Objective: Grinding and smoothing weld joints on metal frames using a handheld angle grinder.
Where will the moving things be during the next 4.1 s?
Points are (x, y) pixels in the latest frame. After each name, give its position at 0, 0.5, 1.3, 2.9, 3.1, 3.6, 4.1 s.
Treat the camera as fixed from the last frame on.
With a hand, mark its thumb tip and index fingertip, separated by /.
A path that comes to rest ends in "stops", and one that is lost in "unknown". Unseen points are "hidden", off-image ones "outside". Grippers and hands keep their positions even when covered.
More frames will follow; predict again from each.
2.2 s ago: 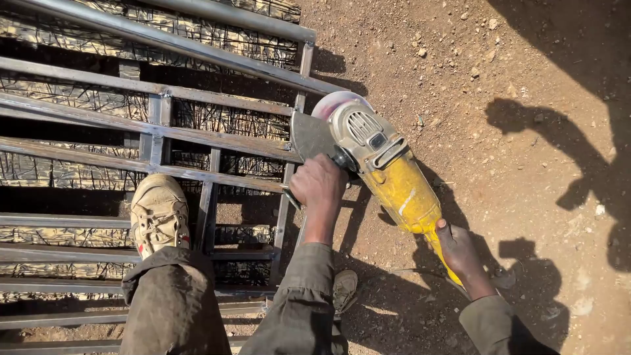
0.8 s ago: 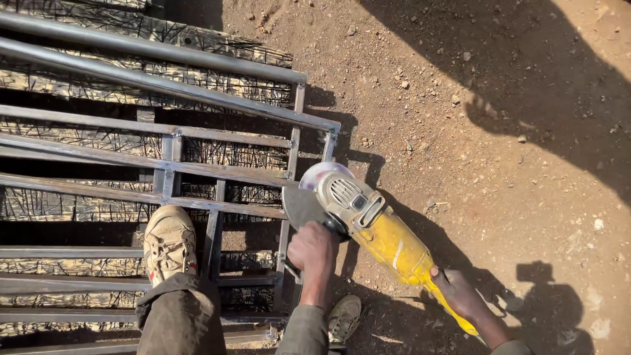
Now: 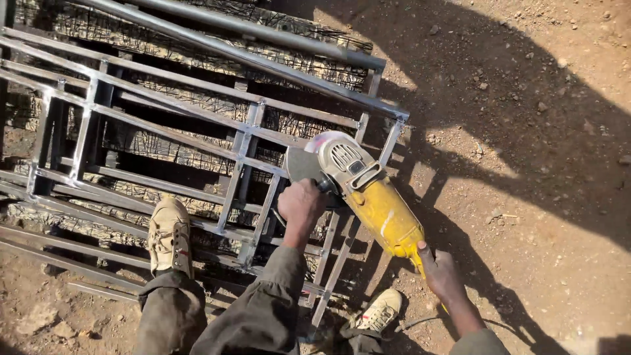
yellow angle grinder: (371, 195) (268, 186) (304, 243) (302, 304) (300, 308) outside (358, 354)
left hand: (314, 190)/(310, 204) (221, 206)/(220, 210) (258, 264)/(261, 267) (262, 354)/outside outside outside outside
right hand: (422, 245)/(426, 262) (329, 218)/(343, 246) (348, 267)/(362, 284) (347, 314)/(358, 303) (345, 317)/(358, 306) outside outside

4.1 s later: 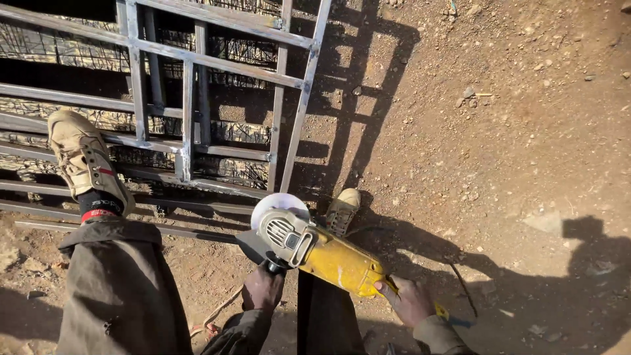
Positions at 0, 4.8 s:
yellow angle grinder: (320, 255) (195, 328)
welded metal railing frame: (99, 69) (565, 95)
left hand: (277, 275)/(270, 270) outside/(98, 302)
right hand: (376, 284)/(383, 290) (457, 204)/(466, 196)

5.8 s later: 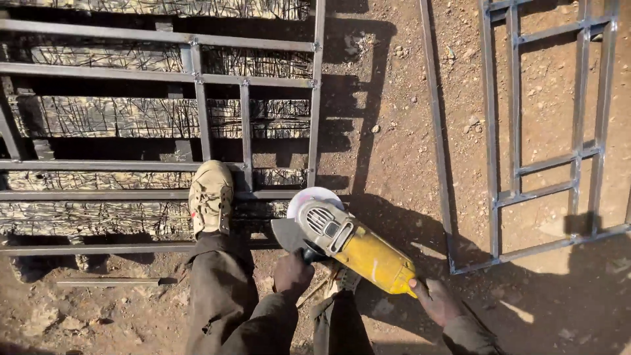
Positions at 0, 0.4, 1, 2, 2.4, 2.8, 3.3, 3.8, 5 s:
yellow angle grinder: (355, 247) (354, 245) (354, 243) (359, 248) (353, 248) (357, 239) (352, 250) (350, 234) (320, 222)
left hand: (306, 263)/(305, 258) (313, 258)/(305, 252) (312, 255)/(305, 260) (318, 262)/(306, 257) (315, 260)/(305, 257) (315, 253)/(311, 259) (312, 270)/(305, 279) (307, 241)/(304, 251) (277, 191)/(274, 205)
right hand: (411, 281)/(422, 299) (411, 278)/(413, 284) (408, 277)/(411, 281) (414, 281)/(426, 268) (414, 279)/(426, 287) (412, 274)/(421, 270) (413, 272)/(420, 278) (405, 270)/(402, 285) (352, 279)/(340, 283)

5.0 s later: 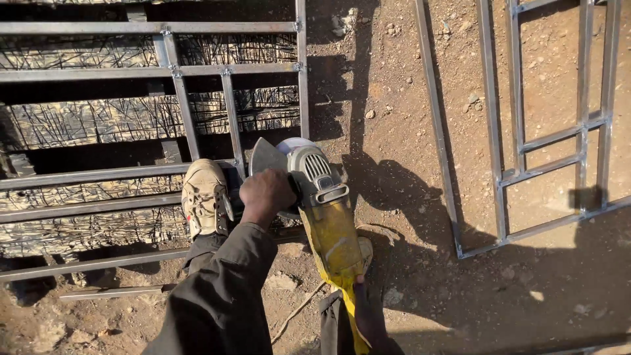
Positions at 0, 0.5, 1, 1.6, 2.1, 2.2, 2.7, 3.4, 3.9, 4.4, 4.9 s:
yellow angle grinder: (326, 217) (281, 219) (280, 225) (283, 233) (283, 228) (282, 228) (293, 213) (305, 233) (368, 126) (375, 113) (378, 107)
left hand: (282, 185)/(278, 199) (258, 186)/(247, 178) (264, 190)/(259, 189) (274, 198)/(269, 202) (278, 193)/(273, 196) (277, 193)/(270, 191) (284, 175)/(272, 179) (284, 213)/(269, 206) (319, 136)/(316, 133) (323, 131)/(315, 139) (318, 131)/(315, 134)
right hand: (360, 277)/(349, 281) (282, 290)/(262, 309) (281, 295)/(256, 310) (281, 299)/(255, 309) (279, 293)/(265, 312) (280, 293)/(259, 307) (295, 281)/(285, 303) (327, 302)/(319, 303) (425, 169)/(424, 199) (453, 151)/(453, 188) (453, 149)/(460, 164)

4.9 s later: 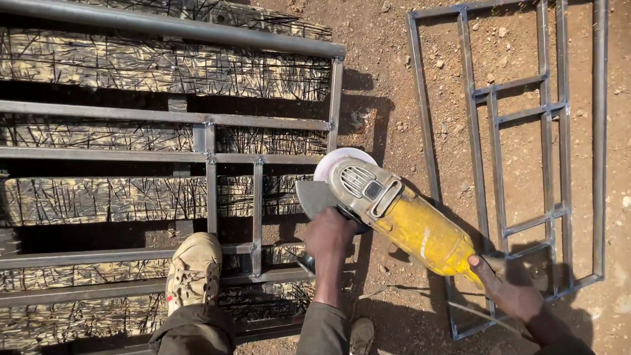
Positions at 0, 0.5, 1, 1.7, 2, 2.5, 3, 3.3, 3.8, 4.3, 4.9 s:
yellow angle grinder: (399, 211) (398, 213) (390, 223) (394, 172) (412, 166) (404, 165) (409, 164) (409, 173) (397, 188) (358, 186) (396, 124)
left hand: (341, 230)/(340, 235) (338, 226)/(337, 234) (326, 226)/(327, 252) (338, 193)/(336, 196) (357, 178)/(355, 197) (357, 188)/(344, 196) (351, 185)/(352, 199) (357, 192)/(352, 205) (337, 197)/(329, 219) (311, 171)/(302, 180) (333, 127)/(333, 148)
right hand: (473, 259)/(472, 266) (471, 260)/(485, 300) (462, 260)/(453, 292) (464, 207)/(456, 211) (498, 200)/(490, 219) (496, 186)/(491, 216) (497, 195)/(496, 225) (493, 200)/(501, 237) (468, 217)/(467, 247) (404, 246)/(401, 272) (465, 153)/(460, 187)

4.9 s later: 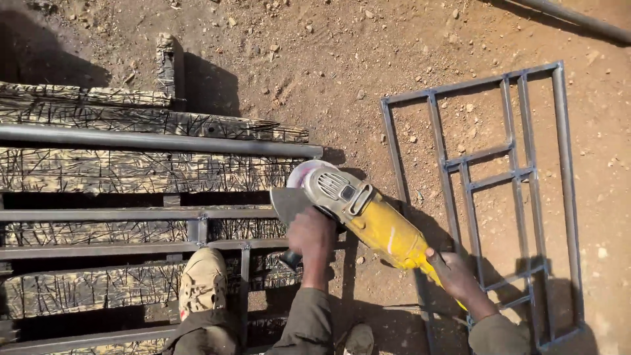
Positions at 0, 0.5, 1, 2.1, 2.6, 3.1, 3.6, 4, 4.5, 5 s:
yellow angle grinder: (370, 216) (368, 212) (360, 215) (360, 221) (359, 262) (307, 300) (304, 292) (311, 296) (307, 299) (307, 301)
left hand: (314, 216)/(313, 236) (316, 212)/(316, 228) (305, 229)/(304, 231) (307, 232)/(312, 239) (311, 264)/(305, 277) (247, 325)/(251, 338) (266, 311)/(255, 337) (264, 315)/(264, 333) (259, 314)/(257, 338) (254, 315)/(250, 334)
right hand: (430, 249)/(428, 275) (424, 252)/(425, 273) (418, 247)/(419, 271) (417, 254)/(420, 272) (417, 297)/(422, 314) (376, 328)/(386, 351) (373, 328)/(387, 351) (379, 328)/(388, 322) (377, 327)/(386, 343) (371, 332)/(390, 353)

